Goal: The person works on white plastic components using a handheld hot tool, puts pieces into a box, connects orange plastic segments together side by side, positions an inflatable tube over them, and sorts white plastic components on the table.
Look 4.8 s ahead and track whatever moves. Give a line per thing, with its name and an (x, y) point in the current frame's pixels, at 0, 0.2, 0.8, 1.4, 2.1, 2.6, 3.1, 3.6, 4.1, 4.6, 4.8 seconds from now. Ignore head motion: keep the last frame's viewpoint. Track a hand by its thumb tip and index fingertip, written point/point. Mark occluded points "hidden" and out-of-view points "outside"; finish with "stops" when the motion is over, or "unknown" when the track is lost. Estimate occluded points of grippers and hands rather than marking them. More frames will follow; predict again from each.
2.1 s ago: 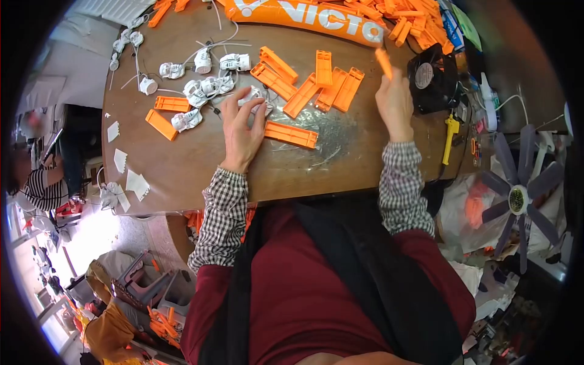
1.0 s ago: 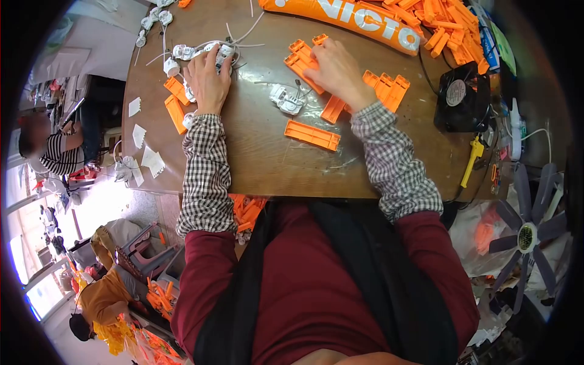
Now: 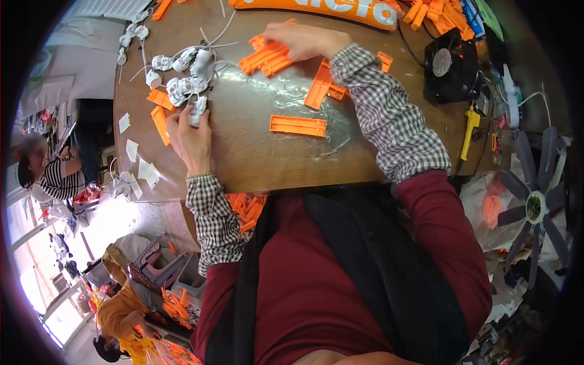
orange plastic segment: (297, 126) (297, 126) (297, 126) (297, 126) (297, 126) (297, 126) (231, 80) (260, 60) stops
orange plastic segment: (161, 125) (161, 125) (161, 125) (161, 125) (161, 125) (161, 125) (161, 125) (161, 125) (158, 133) (157, 138) (144, 144)
orange plastic segment: (161, 99) (161, 99) (161, 99) (161, 99) (161, 99) (161, 99) (161, 99) (161, 99) (155, 108) (151, 114) (145, 112)
orange plastic segment: (384, 62) (384, 62) (384, 62) (384, 62) (390, 89) (400, 91) (357, 59) (369, 66) (368, 67) (358, 68) (361, 64)
orange plastic segment: (358, 86) (358, 86) (358, 86) (358, 86) (378, 84) (391, 104) (344, 75) (350, 73) stops
orange plastic segment: (338, 89) (338, 89) (338, 89) (338, 89) (338, 89) (338, 89) (327, 74) (334, 71) stops
orange plastic segment: (319, 86) (319, 86) (317, 89) (311, 70) (319, 63) stops
orange plastic segment: (272, 36) (259, 45) (262, 55) (243, 50) (278, 55) (272, 61) stops
orange plastic segment: (260, 57) (266, 75) (268, 74) (254, 57) (290, 72) stops
orange plastic segment: (278, 62) (292, 74) (292, 74) (269, 52) (304, 56) stops
left hand: (207, 112)/(192, 105) (223, 98)/(207, 89) (266, 53)/(260, 46) (269, 57)/(251, 47) (294, 52)/(283, 40) (274, 126)/(272, 114) (220, 86)/(238, 72) (245, 68)/(264, 56) (156, 80)/(142, 81) (148, 110)/(142, 118) (141, 114)/(139, 111)
right hand: (287, 52)/(272, 43) (308, 51)/(295, 43) (333, 74)/(326, 68) (324, 78)/(326, 75) (391, 81)/(387, 78) (395, 92)/(404, 96) (350, 64)/(359, 59) (361, 66)/(370, 58) (355, 52)/(364, 46) (341, 59)/(344, 48) (324, 73)/(324, 55)

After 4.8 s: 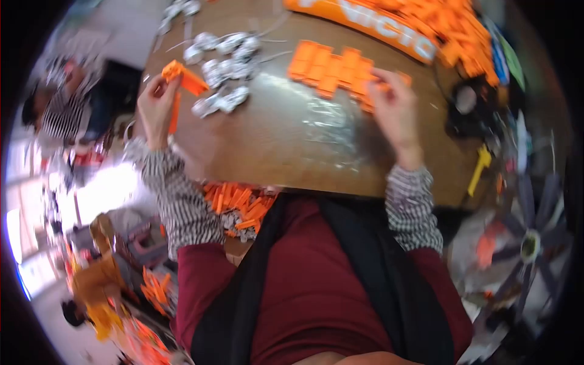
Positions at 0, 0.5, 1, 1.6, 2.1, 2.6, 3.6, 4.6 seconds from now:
orange plastic segment: (173, 111) (323, 111) (317, 124) (276, 58) (291, 56) (287, 57) stops
orange plastic segment: (186, 78) (426, 113) (420, 80) (412, 91) (414, 94) (413, 97) (412, 91) (411, 87)
bunch of white plastic components: (226, 62) (226, 62) (226, 62) (226, 62) (226, 62) (215, 54) stops
left hand: (180, 81)/(177, 78) (355, 154)/(355, 143) (321, 155)/(322, 134) (280, 64)/(279, 57) (285, 46)/(285, 40) (260, 44)/(266, 38) (315, 95)/(317, 63) (289, 85)/(283, 47)
right hand: (369, 87)/(371, 71) (442, 115)/(443, 107) (420, 78)/(425, 74) (413, 108)/(416, 94) (411, 104)/(422, 85) (416, 116)/(420, 97) (378, 118)/(387, 89) (381, 109)/(388, 98)

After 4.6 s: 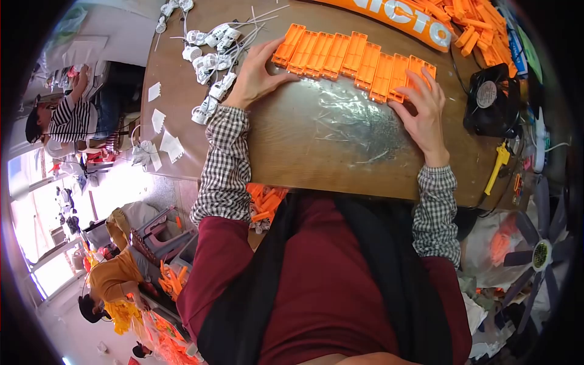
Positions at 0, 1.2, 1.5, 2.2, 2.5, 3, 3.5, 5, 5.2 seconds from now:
orange plastic segment: (399, 79) (422, 152) (416, 155) (416, 153) (415, 152) (417, 152) (415, 153) (406, 156) (403, 153)
small metal clip: hidden hidden hidden hidden hidden (523, 209) (483, 213) (440, 163) (430, 163)
left hand: (294, 79)/(285, 39) (397, 170)/(420, 145) (398, 184)/(422, 158) (396, 173)/(422, 156) (395, 172)/(421, 156) (394, 176)/(424, 157) (393, 175)/(424, 155) (402, 166)/(407, 146) (397, 161)/(405, 142)
right hand: (395, 103)/(402, 92) (414, 179)/(418, 168) (484, 216)/(477, 212) (523, 183)/(524, 182) (521, 180)/(522, 180) (519, 217)/(522, 208) (478, 214)/(485, 211) (441, 172)/(444, 163) (435, 169)/(435, 160)

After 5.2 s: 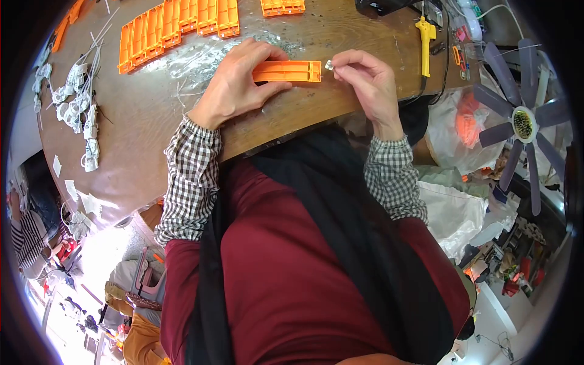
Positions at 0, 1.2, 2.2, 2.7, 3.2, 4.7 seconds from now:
orange plastic segment: (285, 71) (285, 75) (281, 76) (272, 48) outside outside
orange plastic segment: (228, 16) (228, 16) (228, 16) (228, 16) (228, 16) (228, 1)
small metal clip: (329, 66) (320, 72) hidden hidden hidden hidden
left hand: (285, 84)/(282, 59) (283, 87)/(284, 62) (273, 80)/(282, 55) (100, 88)/(97, 81) (87, 65)/(107, 53) (99, 87)/(106, 74)
right hand: (340, 70)/(333, 60) (322, 70)/(318, 52) (295, 80)/(291, 54) (283, 38)/(275, 26) outside (203, 40)/(186, 20)

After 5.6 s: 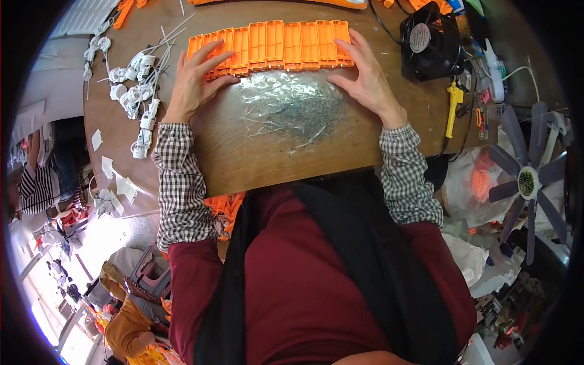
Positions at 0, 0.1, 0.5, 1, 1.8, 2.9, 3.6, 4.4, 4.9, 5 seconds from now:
orange VICTOR inflatable tube: (278, 1) (278, 1) (278, 1) (278, 1) (278, 1) (278, 1) outside (275, 15) outside outside
orange plastic segment: (211, 53) (212, 53) (210, 54) (210, 54) (210, 54) (212, 43) (204, 42) stops
orange plastic segment: (342, 43) (343, 43) (344, 44) (344, 44) (344, 44) (344, 38) (333, 32) stops
orange plastic segment: (309, 45) (309, 45) (309, 45) (309, 45) (309, 45) (310, 38) (302, 34) stops
orange plastic segment: (292, 46) (292, 46) (292, 46) (292, 46) (292, 46) (293, 38) (285, 35) stops
orange plastic segment: (225, 51) (226, 51) (225, 50) (225, 50) (225, 50) (227, 40) (219, 40) stops
orange plastic segment: (241, 50) (241, 50) (241, 50) (241, 50) (241, 50) (243, 39) (235, 38) stops
orange plastic segment: (275, 44) (275, 44) (275, 44) (275, 44) (275, 44) (276, 36) (267, 33) stops
orange plastic segment: hidden hidden hidden outside (362, 51) (360, 39) (349, 32) stops
left hand: (234, 80)/(232, 52) (234, 79)/(233, 53) (190, 60)/(184, 40) (192, 63)/(189, 50) (168, 55)/(182, 50) (178, 49)/(187, 46) outside (179, 24)/(185, 24) (182, 15)/(178, 16) (179, 30)/(169, 23)
right hand: (331, 75)/(337, 42) (331, 76)/(336, 43) (367, 29)/(374, 13) outside (382, 49)/(375, 28) (354, 37)/(363, 26) (345, 4)/outside (359, 20)/(375, 15) (354, 1)/outside (343, 8)/outside

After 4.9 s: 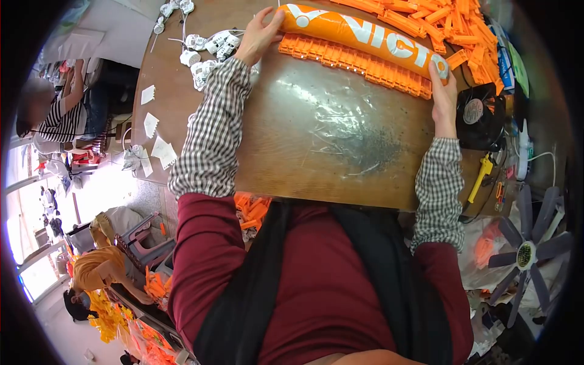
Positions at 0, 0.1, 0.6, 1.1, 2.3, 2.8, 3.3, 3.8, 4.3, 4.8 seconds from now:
bunch of white plastic components: (208, 58) (208, 58) (208, 58) (208, 58) (278, 100) (301, 109) stops
white plastic component with wires: outside outside outside outside outside outside outside (171, 15) (202, 53) (395, 135)
white plastic component with wires: (186, 6) (186, 6) (186, 6) (186, 6) (186, 6) (186, 6) (186, 6) (175, 12) (217, 54) (412, 133)
left hand: (285, 14)/(276, 12) (280, 27)/(269, 15) (294, 58)/(288, 41) (254, 56)/(245, 42) (267, 95)/(254, 79) (150, 66)/(173, 59) (157, 62)/(178, 60) (161, 60)/(180, 60) (157, 59)/(178, 59) (277, 58)/(281, 45)
right hand: (433, 63)/(446, 64) (424, 68)/(447, 66) (313, 61)/(313, 55) (281, 57)/(278, 40) (299, 95)/(296, 80) outside outside (174, 16)/(180, 13) (208, 50)/(216, 43) (407, 143)/(410, 131)

